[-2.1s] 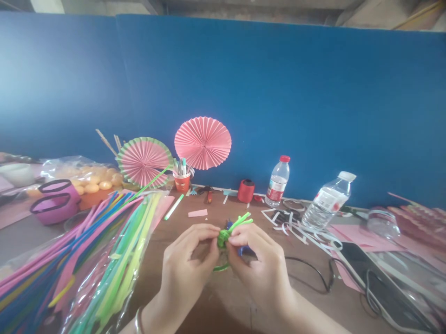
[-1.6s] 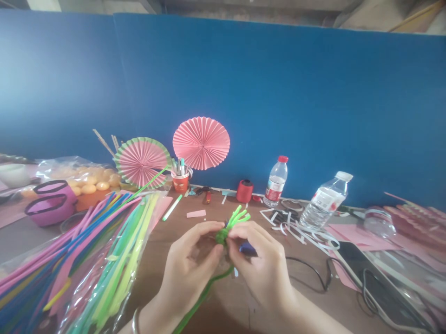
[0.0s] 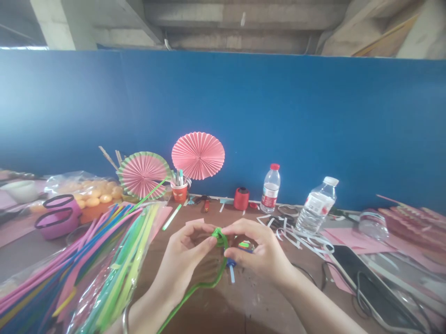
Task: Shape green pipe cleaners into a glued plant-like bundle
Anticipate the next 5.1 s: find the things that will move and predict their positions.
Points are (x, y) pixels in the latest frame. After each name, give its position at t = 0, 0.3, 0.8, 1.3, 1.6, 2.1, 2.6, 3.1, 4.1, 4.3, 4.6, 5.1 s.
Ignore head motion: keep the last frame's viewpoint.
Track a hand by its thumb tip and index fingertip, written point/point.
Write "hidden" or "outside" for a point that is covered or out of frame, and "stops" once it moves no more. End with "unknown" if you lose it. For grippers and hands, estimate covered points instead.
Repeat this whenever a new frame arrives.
left hand: (215, 237)/(212, 234) (216, 240)/(214, 233) (215, 246)/(215, 233) (213, 248)/(216, 235) (214, 249)/(219, 241) (214, 251)/(218, 240) (214, 253)/(219, 246) (215, 254)/(220, 247) (214, 247)/(213, 239) (213, 239)/(207, 234) (212, 237)/(205, 233) (218, 232)/(214, 228)
right hand: (227, 253)/(222, 235) (226, 260)/(222, 242) (233, 241)/(224, 241) (234, 240)/(225, 243) (233, 241)/(226, 247) (231, 243)/(225, 248) (231, 242)/(226, 249) (231, 246)/(230, 256) (226, 244)/(223, 251) (225, 242)/(217, 243) (220, 248)/(216, 235) (225, 259)/(221, 231)

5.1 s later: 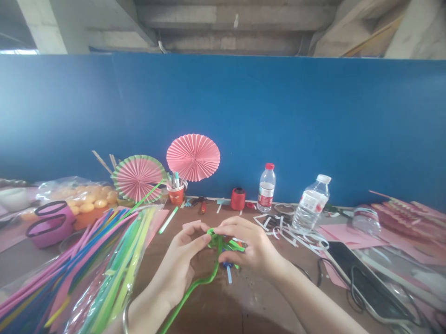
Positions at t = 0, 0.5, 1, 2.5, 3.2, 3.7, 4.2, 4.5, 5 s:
green pipe cleaner bundle: (216, 239) (247, 221) (243, 214) (247, 211) (244, 211) (247, 213) (248, 215) (250, 219) (247, 222)
left hand: (212, 234)/(209, 230) (244, 215)/(240, 211) (241, 212)/(237, 211) (239, 218)/(244, 220) (232, 213)/(238, 216) (231, 214)/(244, 218) (231, 220)/(241, 221) (226, 222)/(240, 230) (221, 222)/(236, 224)
right hand: (219, 261)/(215, 233) (240, 236)/(246, 213) (238, 229)/(246, 209) (246, 211)/(240, 207) (244, 218)/(236, 207) (247, 216)/(241, 209) (252, 214)/(246, 208) (252, 222)/(244, 211) (254, 216)/(241, 213)

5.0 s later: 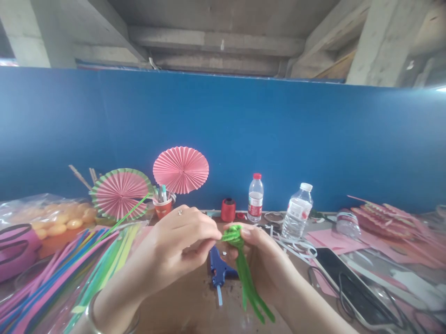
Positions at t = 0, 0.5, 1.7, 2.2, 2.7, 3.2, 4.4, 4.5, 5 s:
green pipe cleaner bundle: (233, 237) (234, 241) (230, 236) (230, 234) (228, 234) (229, 239) (226, 235) (226, 233) (228, 229)
left hand: (207, 238)/(221, 241) (207, 237)/(225, 241) (219, 236)/(227, 235) (222, 234)/(218, 224) (222, 232)/(219, 227) (216, 238)/(221, 240) (222, 236)/(220, 221) (223, 235)/(221, 222) (223, 226)/(219, 224)
right hand: (240, 230)/(228, 228) (239, 231)/(228, 235) (237, 231)/(235, 229) (236, 230)/(234, 228) (235, 232)/(237, 224) (236, 233)/(233, 230) (231, 230)/(234, 231) (231, 229)/(234, 230) (233, 224)/(236, 227)

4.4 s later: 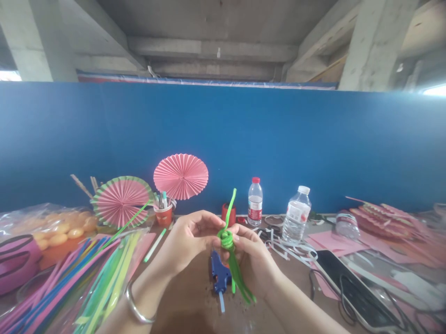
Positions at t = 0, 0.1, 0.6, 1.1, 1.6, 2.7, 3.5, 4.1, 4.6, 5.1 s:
green pipe cleaner bundle: (226, 240) (226, 239) (229, 234) (229, 234) (224, 241) (221, 248) (222, 250) (225, 243) (224, 241) (226, 237)
left hand: (223, 241)/(220, 227) (223, 240)/(221, 228) (224, 232)/(220, 230) (223, 232)/(226, 224) (224, 243)/(225, 228) (212, 247)/(226, 245) (220, 245)/(226, 242) (224, 239)/(231, 240) (224, 241)/(224, 243) (222, 232)/(221, 238)
right hand: (231, 235)/(234, 237) (231, 234)/(235, 236) (234, 229)/(236, 232) (233, 230)/(236, 234) (229, 237)/(232, 240) (219, 243)/(220, 243) (226, 244)/(222, 238) (228, 235)/(225, 234) (229, 229)/(226, 238) (225, 237)/(224, 231)

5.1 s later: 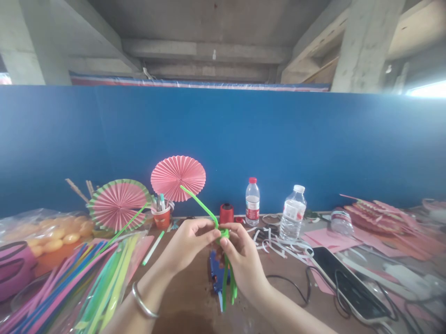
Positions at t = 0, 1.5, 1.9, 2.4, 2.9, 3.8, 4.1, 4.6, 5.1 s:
green pipe cleaner bundle: (224, 237) (218, 242) (233, 226) (230, 223) stops
left hand: (220, 233)/(219, 238) (165, 260)/(171, 253) (228, 221)/(229, 224) (223, 219)/(230, 220) (226, 220)/(230, 227) (229, 220)/(226, 227) (228, 222)/(226, 223) (230, 224)/(232, 217) (229, 226)/(230, 215)
right hand: (222, 237)/(222, 231) (216, 245)/(221, 236) (230, 229)/(231, 222) (233, 223)/(230, 216) (234, 222)/(232, 214) (231, 226)/(231, 215) (230, 226)/(229, 216) (233, 228)/(233, 216) (233, 228)/(233, 218)

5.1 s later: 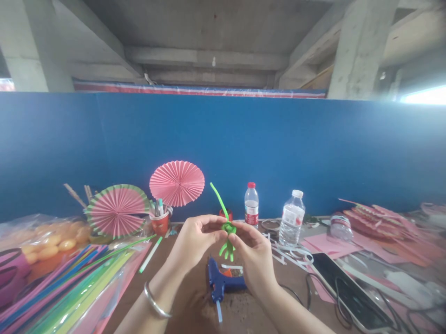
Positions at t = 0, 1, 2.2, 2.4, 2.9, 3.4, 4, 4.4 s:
left hand: (227, 232)/(228, 221) (228, 231)/(231, 224) (224, 230)/(227, 231) (225, 232)/(225, 234) (224, 236)/(219, 241) (220, 223)/(214, 215) (221, 225)/(228, 226) (222, 229)/(227, 225)

